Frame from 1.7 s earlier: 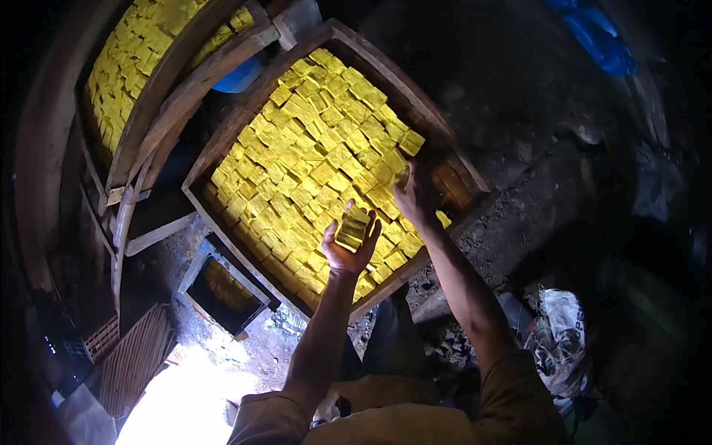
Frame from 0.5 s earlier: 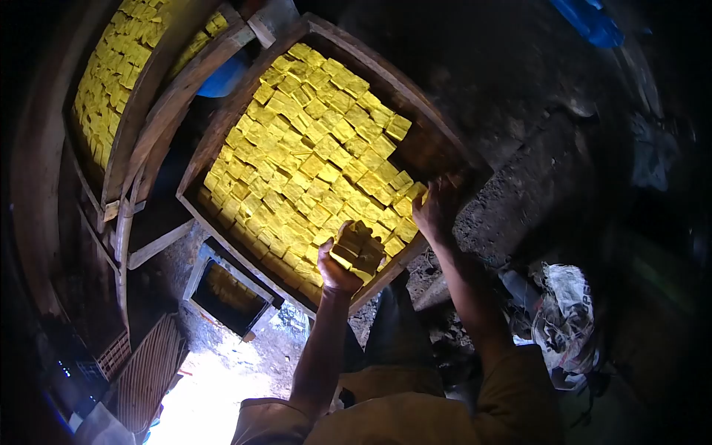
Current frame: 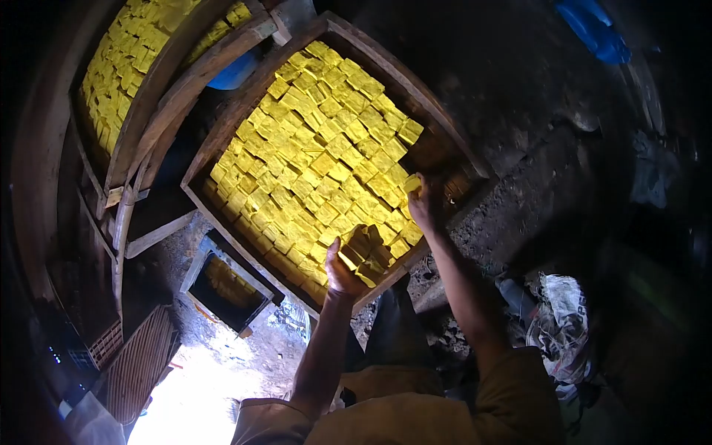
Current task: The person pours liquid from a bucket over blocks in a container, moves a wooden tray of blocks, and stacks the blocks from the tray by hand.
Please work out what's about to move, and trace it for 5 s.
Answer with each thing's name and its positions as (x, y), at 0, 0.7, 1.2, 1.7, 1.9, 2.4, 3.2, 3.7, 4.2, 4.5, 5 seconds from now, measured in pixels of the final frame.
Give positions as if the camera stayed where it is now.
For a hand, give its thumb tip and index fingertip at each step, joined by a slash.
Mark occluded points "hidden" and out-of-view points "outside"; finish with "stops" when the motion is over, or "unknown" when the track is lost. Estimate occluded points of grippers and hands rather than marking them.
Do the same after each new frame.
stack of yellow blocks: (365, 255) (356, 260) (368, 237) (367, 274) (358, 281) (348, 285) (330, 289) (319, 323) (268, 352) (225, 369) (218, 360)
small bunch of yellow blocks: hidden hidden hidden hidden hidden hidden (386, 188) (376, 192) (248, 306) (250, 301) (250, 293)
left hand: (336, 239)/(363, 226) (326, 251)/(352, 234) (343, 215)/(370, 213) (347, 258)/(369, 255) (331, 267)/(354, 262) (321, 272)/(334, 279) (308, 278)/(322, 278) (294, 316)/(308, 300) (251, 351)/(257, 339) (214, 369)/(216, 354) (207, 359)/(211, 345)
right hand: (414, 192)/(420, 172) (393, 185)/(401, 164) (390, 226)/(383, 204) (426, 220)/(432, 198) (421, 231)/(423, 222) (404, 221)/(409, 208) (385, 196)/(394, 178) (370, 194)/(373, 174) (231, 319)/(222, 301) (237, 310)/(237, 302) (238, 308)/(240, 294)

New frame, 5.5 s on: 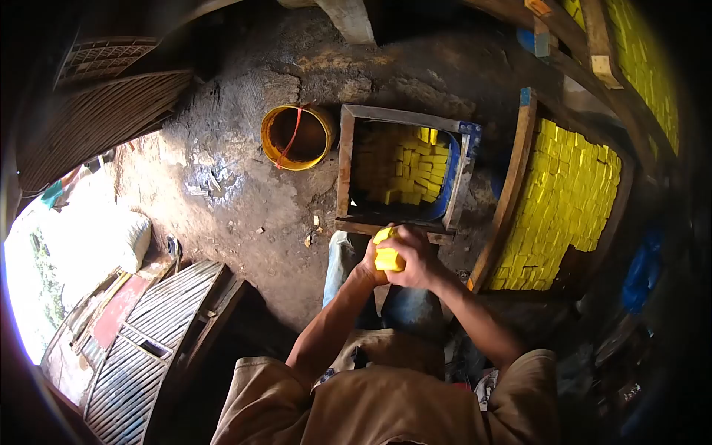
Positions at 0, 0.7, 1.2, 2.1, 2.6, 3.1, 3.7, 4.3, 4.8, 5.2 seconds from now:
stack of yellow blocks: (388, 250) (350, 221) (390, 225) (386, 228) (423, 187) (423, 187) (423, 187) hidden hidden hidden
left hand: (381, 231)/(405, 234) (344, 187)/(362, 187) (383, 188)/(399, 188) (384, 189)/(397, 187) (390, 165)/(397, 166) (335, 171)/(351, 169) (220, 136)/(241, 128) (336, 85)/(338, 92) (372, 74)/(370, 80) (381, 92)/(381, 98)
right hand: (389, 271)/(383, 245) (399, 204)/(417, 187) (402, 206)/(409, 190) (390, 218)/(407, 191) (437, 163)/(434, 156) (431, 167)/(429, 161) (398, 229)/(403, 221) (402, 274)/(409, 270) (407, 254)/(409, 251) (418, 280)/(421, 272)

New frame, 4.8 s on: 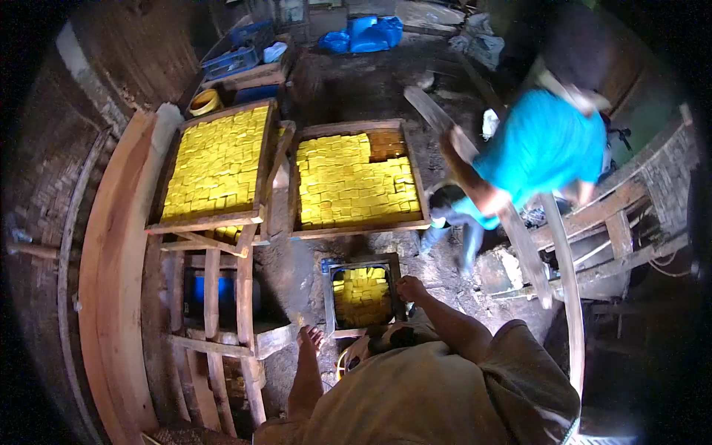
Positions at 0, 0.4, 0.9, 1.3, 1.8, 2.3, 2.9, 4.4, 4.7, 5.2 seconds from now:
left hand: (304, 324)/(309, 325) (312, 319)/(317, 319) (340, 297)/(338, 297) (387, 213)/(386, 212) (386, 185)/(384, 184) (386, 180)/(384, 180) (377, 181)/(377, 182) (361, 331)/(360, 324) (360, 333)/(358, 327) (362, 328)/(362, 321)
right hand: (395, 286)/(395, 285) (406, 276)/(403, 275) (416, 183)/(415, 180) (407, 160)/(399, 154) (393, 159)/(389, 153) (387, 166)/(380, 158) (377, 165)/(371, 159) (347, 290)/(339, 278) (349, 289)/(340, 279) (352, 289)/(352, 281)

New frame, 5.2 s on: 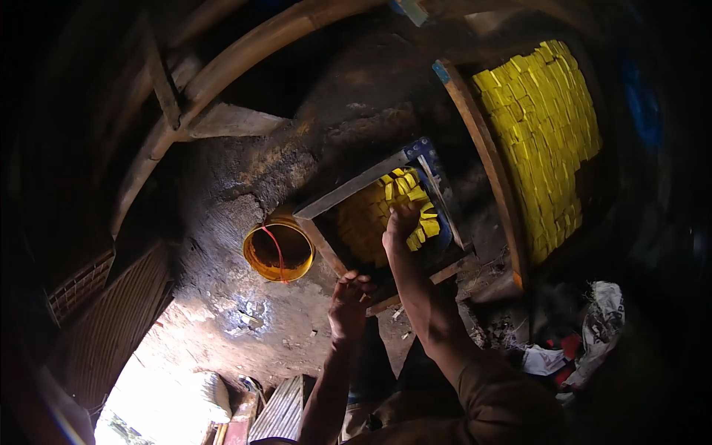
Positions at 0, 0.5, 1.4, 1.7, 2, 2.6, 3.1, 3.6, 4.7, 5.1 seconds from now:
stack of yellow blocks: hidden hidden hidden hidden hidden (577, 187) (586, 204) (580, 228) (564, 229) (559, 222)
left hand: (342, 290)/(353, 274) (379, 230)/(385, 221) (490, 212)/(482, 200) (565, 225)/(563, 216) (578, 225)/(577, 216) (572, 212)/(568, 203) (574, 198)/(570, 191) (580, 216)/(582, 207) (567, 219)/(562, 203) (559, 211)/(561, 198)
right hand: (393, 203)/(404, 195) (470, 248)/(472, 230) (583, 207)/(587, 199) (580, 213)/(588, 202) (577, 201)/(584, 188) (581, 186)/(589, 176) (589, 209)/(587, 194) (575, 234)/(584, 231) (568, 207)/(576, 200) (566, 186)/(576, 177)

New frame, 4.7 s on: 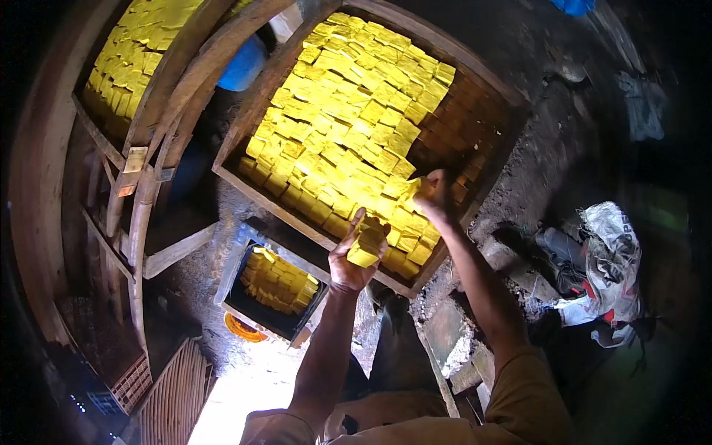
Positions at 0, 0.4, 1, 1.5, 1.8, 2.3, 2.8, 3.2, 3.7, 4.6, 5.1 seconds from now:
stack of yellow blocks: (366, 241) (353, 239) (372, 235) (380, 260) (380, 265) (378, 271) (369, 273) (358, 266) (377, 259) (363, 295) (352, 304)
left hand: (350, 235)/(362, 211) (337, 233)/(353, 208) (346, 240)/(366, 222) (350, 244)/(380, 232) (349, 245)/(380, 238) (349, 251)/(382, 243) (345, 260)/(375, 247) (332, 250)/(363, 239) (357, 235)/(384, 234) (346, 279)/(376, 270) (332, 290)/(361, 281)
right hand: (417, 191)/(428, 174) (399, 171)/(408, 151) (385, 252)/(383, 224) (443, 229)/(444, 219) (435, 210)/(436, 199) (412, 207)/(414, 190) (407, 207)/(410, 184) (388, 199)/(390, 177) (400, 246)/(389, 210) (422, 238)/(422, 229) (409, 238)/(416, 219)

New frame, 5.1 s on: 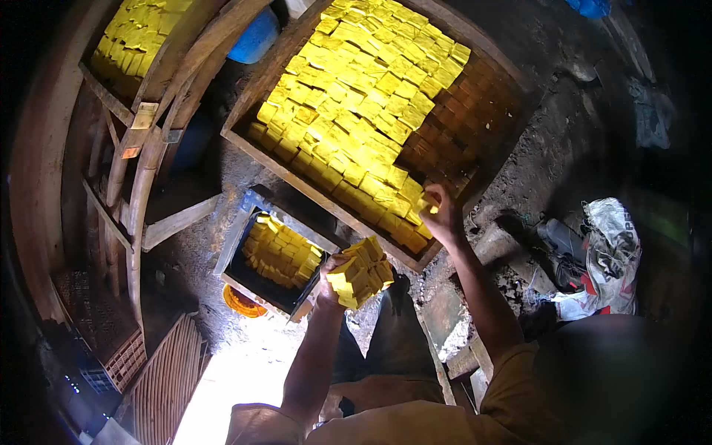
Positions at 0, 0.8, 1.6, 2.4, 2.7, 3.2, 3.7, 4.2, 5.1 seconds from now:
stack of yellow blocks: (359, 273) (352, 282) (304, 332) (267, 345) (266, 340) (262, 336) (263, 311) (266, 320) (261, 335)
small bunch of yellow blocks: hidden (398, 174) (300, 265) (260, 239) (268, 236) (272, 232) (262, 240) stops
left hand: (340, 257)/(370, 249) (332, 267)/(364, 253) (288, 328)/(298, 322) (255, 344)/(263, 326) (256, 337)/(264, 324) (249, 335)/(260, 321) (250, 306)/(260, 298) (270, 306)/(273, 301) (249, 330)/(260, 321)
right hand: (420, 209)/(427, 191) (399, 177)/(403, 156) (320, 258)/(304, 253) (261, 247)/(268, 226) (271, 239)/(275, 237) (271, 237)/(276, 231) (262, 267)/(264, 253) (262, 332)/(241, 321) (273, 258)/(282, 243)

